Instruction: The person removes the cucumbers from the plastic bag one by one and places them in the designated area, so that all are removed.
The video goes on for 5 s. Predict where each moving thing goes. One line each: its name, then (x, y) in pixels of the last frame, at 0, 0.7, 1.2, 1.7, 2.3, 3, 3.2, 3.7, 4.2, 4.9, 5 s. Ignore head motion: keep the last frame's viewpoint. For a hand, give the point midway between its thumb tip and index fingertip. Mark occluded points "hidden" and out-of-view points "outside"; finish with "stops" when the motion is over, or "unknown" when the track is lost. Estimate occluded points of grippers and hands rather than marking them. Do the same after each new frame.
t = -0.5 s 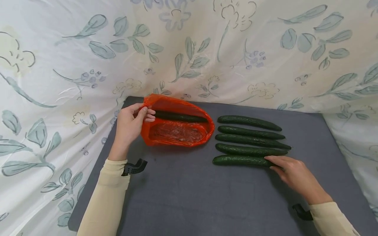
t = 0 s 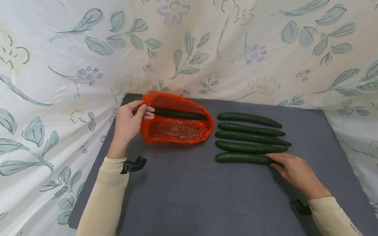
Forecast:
right hand: (271, 162) (271, 163) (270, 155) (252, 134) (212, 117) (189, 113) (187, 115) (189, 118) (192, 119) (193, 116) (193, 116)

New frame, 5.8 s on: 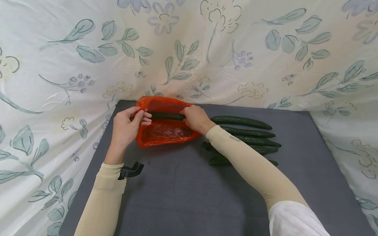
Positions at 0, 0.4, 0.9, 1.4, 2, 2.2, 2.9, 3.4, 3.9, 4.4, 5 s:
green cucumber: (174, 117) (175, 117) (180, 117) (189, 117) (206, 122) (212, 125) (225, 133) (233, 145) (238, 159) (238, 169) (241, 169)
right hand: (182, 116) (186, 117) (198, 118) (212, 119) (231, 125) (237, 127) (253, 135) (263, 146) (263, 162) (267, 172) (270, 172)

